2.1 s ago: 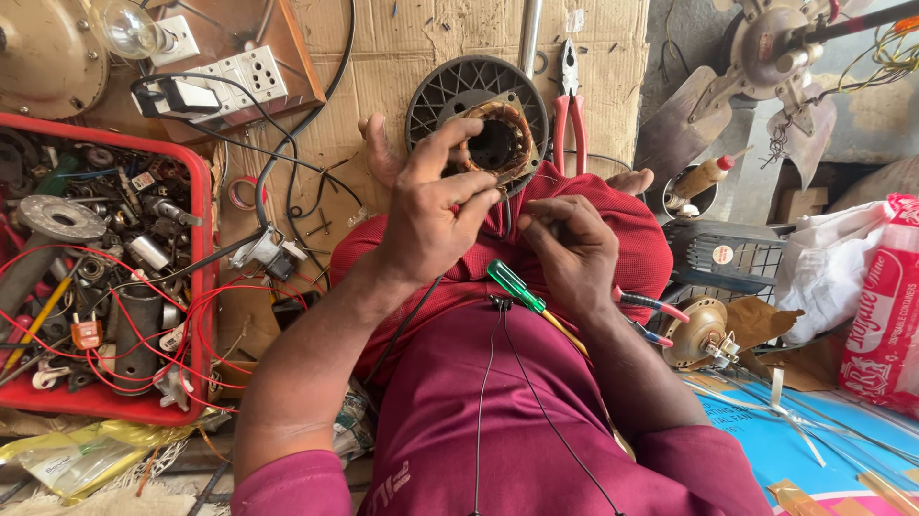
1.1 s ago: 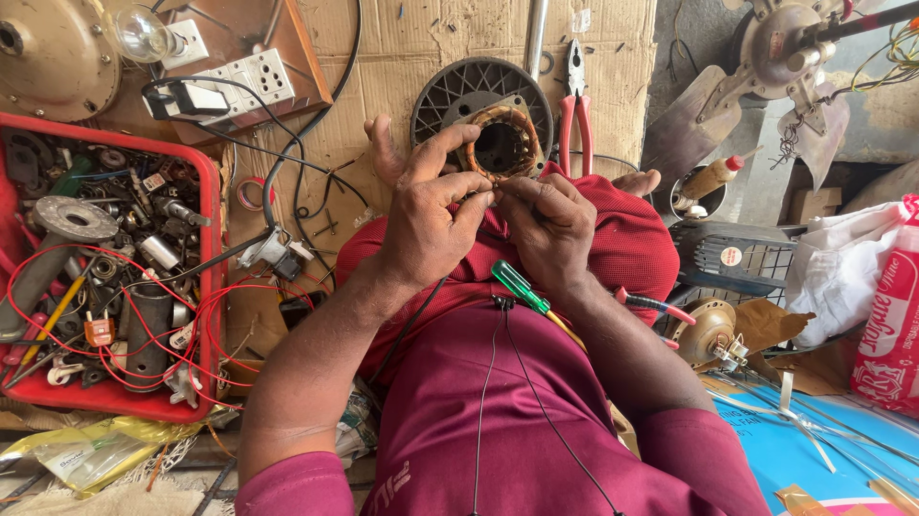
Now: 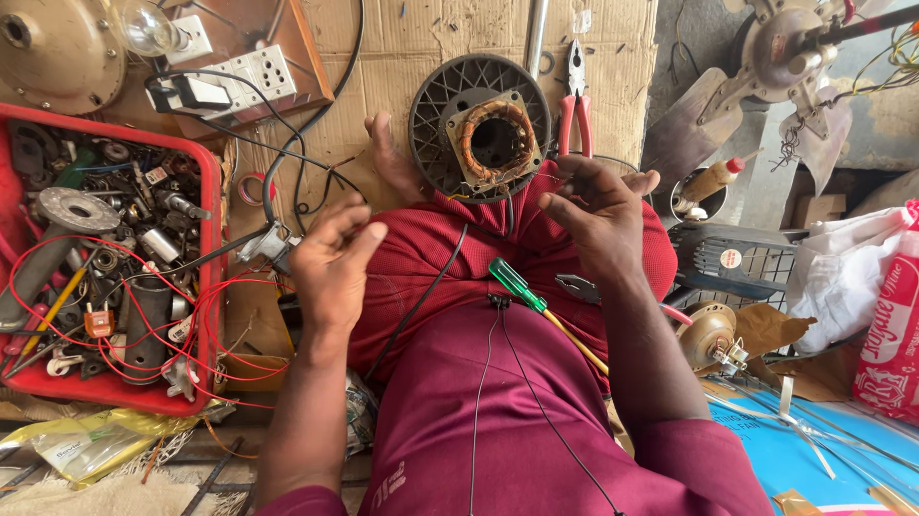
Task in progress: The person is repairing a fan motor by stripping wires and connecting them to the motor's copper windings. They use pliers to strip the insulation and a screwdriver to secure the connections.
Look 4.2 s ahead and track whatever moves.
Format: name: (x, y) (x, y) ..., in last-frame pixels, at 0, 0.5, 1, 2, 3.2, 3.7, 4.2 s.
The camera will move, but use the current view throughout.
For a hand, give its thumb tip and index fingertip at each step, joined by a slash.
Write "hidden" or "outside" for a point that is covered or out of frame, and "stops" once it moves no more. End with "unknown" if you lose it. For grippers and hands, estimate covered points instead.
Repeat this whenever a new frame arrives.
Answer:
copper-wound motor stator: (494, 142) (494, 142) (494, 142) (494, 142) (473, 142) (462, 137) (461, 153)
left hand: (389, 231)/(378, 214) (374, 246)/(367, 234) (368, 246)/(361, 234) (375, 236)/(367, 228) (513, 187)/(445, 93) (498, 199)/(450, 101) (489, 221)/(452, 114)
right hand: (542, 206)/(557, 172) (552, 195)/(554, 186) (570, 170)/(558, 159) (545, 126)/(539, 127) (603, 141)/(598, 140) (609, 129)/(604, 128) (607, 134)/(601, 131)

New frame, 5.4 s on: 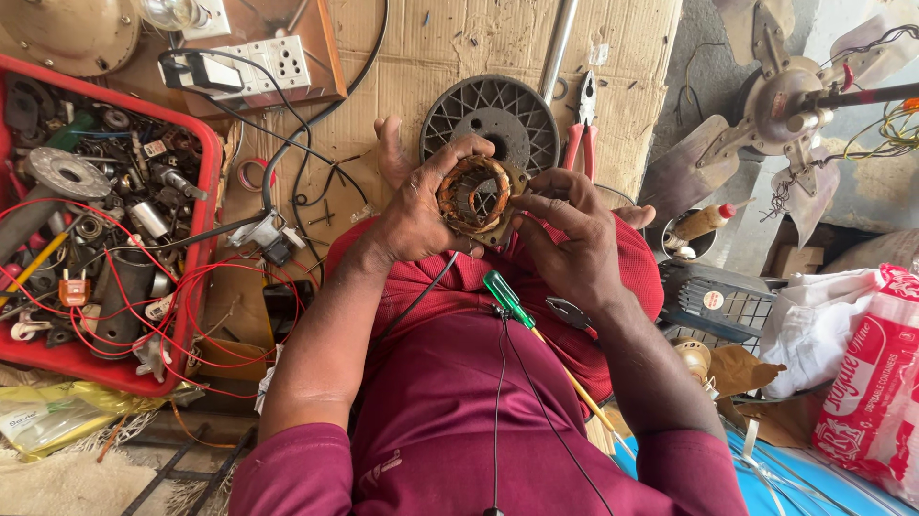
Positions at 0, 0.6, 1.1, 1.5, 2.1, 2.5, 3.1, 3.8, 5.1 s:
copper-wound motor stator: (477, 196) (479, 202) (484, 201) (484, 199) (507, 221) (511, 246) (511, 252) (507, 229) (507, 230)
left hand: (493, 260)/(491, 149) (491, 262)/(489, 149) (494, 253)/(493, 150) (493, 251)/(490, 148) (524, 236)/(525, 172) (505, 251)/(549, 222) (529, 259)/(555, 238) (474, 230)/(537, 191) (464, 244)/(536, 192)
right hand: (516, 226)/(517, 201) (516, 231)/(518, 209) (519, 226)/(520, 216) (520, 225)/(523, 217) (550, 258)/(556, 219) (542, 265)/(542, 229) (536, 266)/(530, 249) (541, 257)/(532, 229) (528, 249)/(519, 245)

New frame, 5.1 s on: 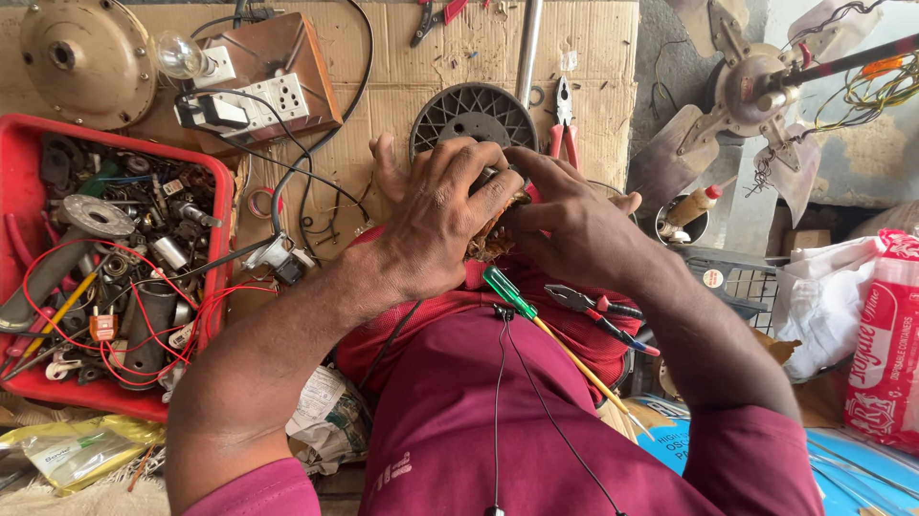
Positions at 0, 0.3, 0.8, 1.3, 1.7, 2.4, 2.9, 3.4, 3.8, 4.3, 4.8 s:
copper-wound motor stator: (492, 215) (490, 214) (491, 199) (472, 147) (465, 157) (456, 151) stops
red-handled wire stripper: (435, 14) (435, 14) (435, 14) (435, 14) (435, 14) (435, 14) (311, 60) (434, 275) (483, 297) (552, 241) (484, 250)
left hand: (458, 239)/(517, 180) (467, 239)/(517, 178) (475, 228)/(494, 160) (487, 189)/(450, 112) (496, 183)/(448, 123) (434, 42)/(411, 18) (276, 99)/(280, 94) (409, 271)/(408, 269) (478, 260)/(475, 256) (448, 196)/(441, 183) (425, 177)/(432, 175)
right hand: (518, 236)/(509, 234) (516, 237)/(501, 228) (575, 180)/(568, 173) (620, 210)/(615, 200) (629, 236)/(623, 223) (680, 311)/(670, 291) (682, 273)/(665, 255) (481, 337)/(454, 251) (488, 339)/(469, 311) (540, 255)/(520, 238) (460, 282)/(451, 265)

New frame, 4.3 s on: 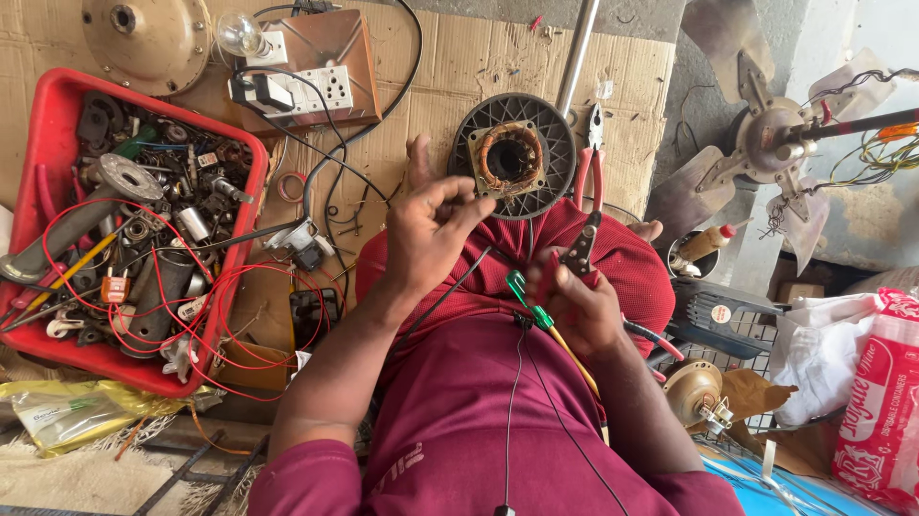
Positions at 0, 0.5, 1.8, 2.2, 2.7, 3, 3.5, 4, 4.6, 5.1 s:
red-handled wire stripper: (577, 258) (512, 259) (487, 250) (487, 248) (490, 256) (557, 259) (617, 257) (618, 254) (618, 253) (614, 244)
left hand: (485, 203)/(478, 189) (466, 181)/(471, 180) (466, 202)/(471, 201) (466, 202)/(469, 201) (445, 197)/(455, 196) (397, 181)/(401, 156) (501, 214)/(477, 200) (483, 188)/(481, 194) (486, 175)/(484, 172) (323, 115)/(203, 50)
right hand: (563, 271)/(543, 253) (483, 288)/(474, 270) (464, 284)/(468, 264) (464, 283)/(471, 260) (465, 294)/(472, 275) (530, 287)/(525, 265) (604, 269)/(594, 249) (605, 267)/(594, 248) (607, 266)/(594, 247) (617, 237)/(599, 219)

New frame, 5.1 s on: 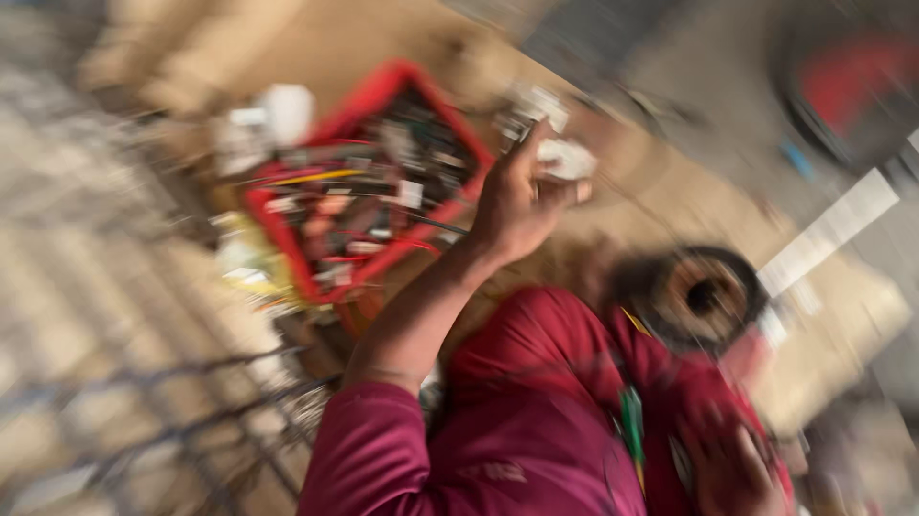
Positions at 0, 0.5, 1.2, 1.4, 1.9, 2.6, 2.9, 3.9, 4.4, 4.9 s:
red-handled wire stripper: (740, 435) (738, 425) (755, 436) (748, 433) (693, 436) (677, 436) (658, 433) (672, 442) (717, 442) (720, 438)
left hand: (580, 185)/(540, 108) (216, 53)/(232, 74) (310, 239)/(300, 249) (363, 243)/(345, 243) (406, 261)/(395, 259) (449, 223)/(441, 211) (466, 249)/(459, 243) (477, 294)/(475, 290) (594, 258)/(597, 239) (711, 299)/(728, 282)
right hand: (743, 433)/(732, 404) (768, 408)/(742, 374) (793, 414)/(759, 387) (785, 398)/(746, 379) (653, 419)/(685, 394) (640, 426)/(638, 411) (630, 437)/(629, 402) (660, 464)/(643, 409) (706, 467)/(686, 412) (713, 465)/(699, 414)

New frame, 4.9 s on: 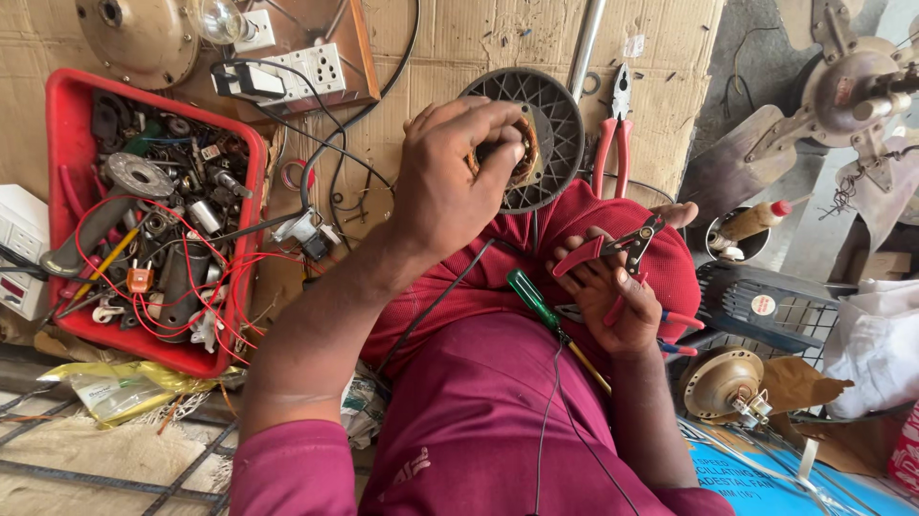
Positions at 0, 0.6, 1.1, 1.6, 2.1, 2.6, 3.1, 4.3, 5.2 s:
red-handled wire stripper: (617, 251) (621, 255) (629, 259) (589, 277) (557, 286) stops
left hand: (514, 142)/(517, 113) (412, 119)/(404, 83) (393, 187)/(386, 169) (423, 205)/(417, 194) (495, 216)/(492, 203) (420, 233)/(417, 222) (408, 233)/(405, 227) (413, 230)/(411, 223) (503, 180)/(481, 161)
right hand: (624, 278)/(596, 234) (623, 278)/(593, 232) (627, 271)/(605, 244) (567, 302)/(592, 246) (569, 272)/(599, 230) (577, 204)/(585, 195) (607, 189)/(589, 189) (599, 178)/(596, 183) (603, 160)/(597, 149)

